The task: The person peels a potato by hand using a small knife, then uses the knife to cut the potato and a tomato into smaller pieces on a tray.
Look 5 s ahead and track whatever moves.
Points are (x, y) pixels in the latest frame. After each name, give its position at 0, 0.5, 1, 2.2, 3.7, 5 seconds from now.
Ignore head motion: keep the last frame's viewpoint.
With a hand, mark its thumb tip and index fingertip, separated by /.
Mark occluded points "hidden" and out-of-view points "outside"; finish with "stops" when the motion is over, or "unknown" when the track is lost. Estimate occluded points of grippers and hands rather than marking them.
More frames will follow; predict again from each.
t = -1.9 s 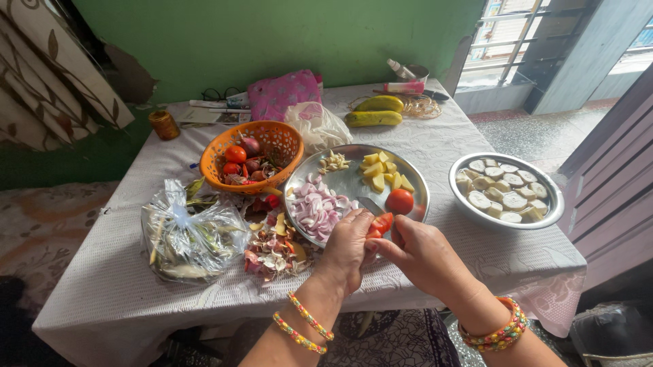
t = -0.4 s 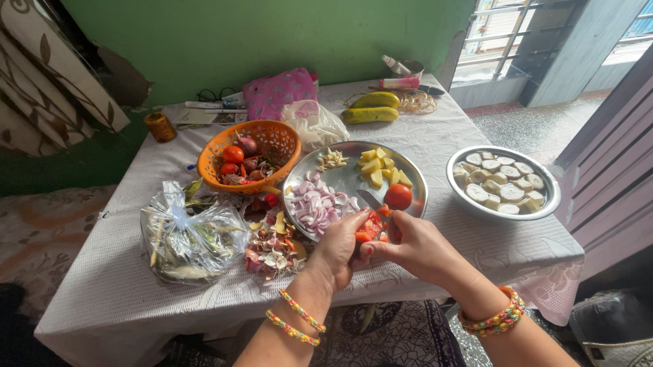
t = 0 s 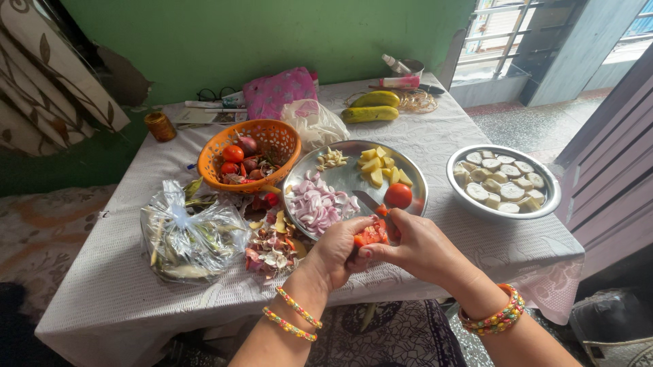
cut red tomato: (371, 233) (370, 226) (369, 223) (370, 220) (370, 233) (375, 220)
left hand: (372, 216)/(380, 226) (364, 212)/(371, 222) (363, 214)/(373, 215) (356, 210)/(374, 206) (373, 218)/(381, 228) (363, 213)/(374, 211)
right hand: (365, 254)/(398, 237) (364, 241)/(389, 237) (368, 232)/(379, 238) (371, 226)/(369, 247) (365, 250)/(390, 236) (376, 229)/(384, 237)

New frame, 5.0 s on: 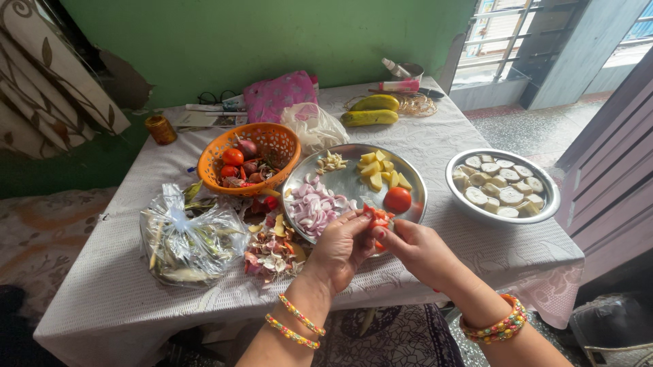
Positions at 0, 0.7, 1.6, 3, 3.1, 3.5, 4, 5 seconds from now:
small knife: (369, 217) (366, 210) (381, 218) (385, 216) (384, 216) (375, 218) (361, 216) (379, 223)
left hand: (364, 216)/(375, 214) (372, 218)/(381, 212) (358, 220)/(360, 212) (363, 218)/(372, 216) (365, 218)/(374, 217) (367, 225)/(372, 217) (363, 219)/(372, 222) (369, 223)/(377, 221)
right hand: (377, 232)/(386, 240) (376, 227)/(373, 242) (365, 240)/(388, 242) (367, 236)/(390, 239) (369, 235)/(391, 239) (371, 233)/(380, 238) (371, 232)/(367, 238) (370, 237)/(378, 238)

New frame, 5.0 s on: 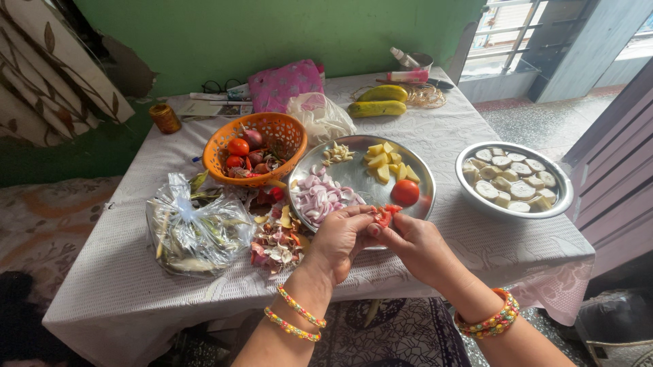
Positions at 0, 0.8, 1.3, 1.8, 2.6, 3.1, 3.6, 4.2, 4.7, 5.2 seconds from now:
small knife: (384, 214) (393, 208) (389, 211) (373, 206) (395, 192) (382, 195) (388, 202) (396, 205) (401, 201) (415, 198)
left hand: (373, 214)/(381, 212) (371, 208)/(382, 208) (375, 215)/(385, 211) (377, 211)/(388, 212) (366, 214)/(367, 209) (377, 218)/(379, 206) (377, 222)/(379, 212) (381, 221)/(373, 217) (384, 225)/(383, 218) (323, 199)/(332, 189)
right hand: (375, 228)/(382, 229) (375, 228)/(392, 221) (381, 225)/(391, 223) (383, 220)/(377, 225) (400, 212)/(413, 212) (396, 205)/(408, 221) (391, 214)/(414, 227) (399, 217)/(422, 227) (402, 215)/(418, 217) (416, 221)/(423, 208)

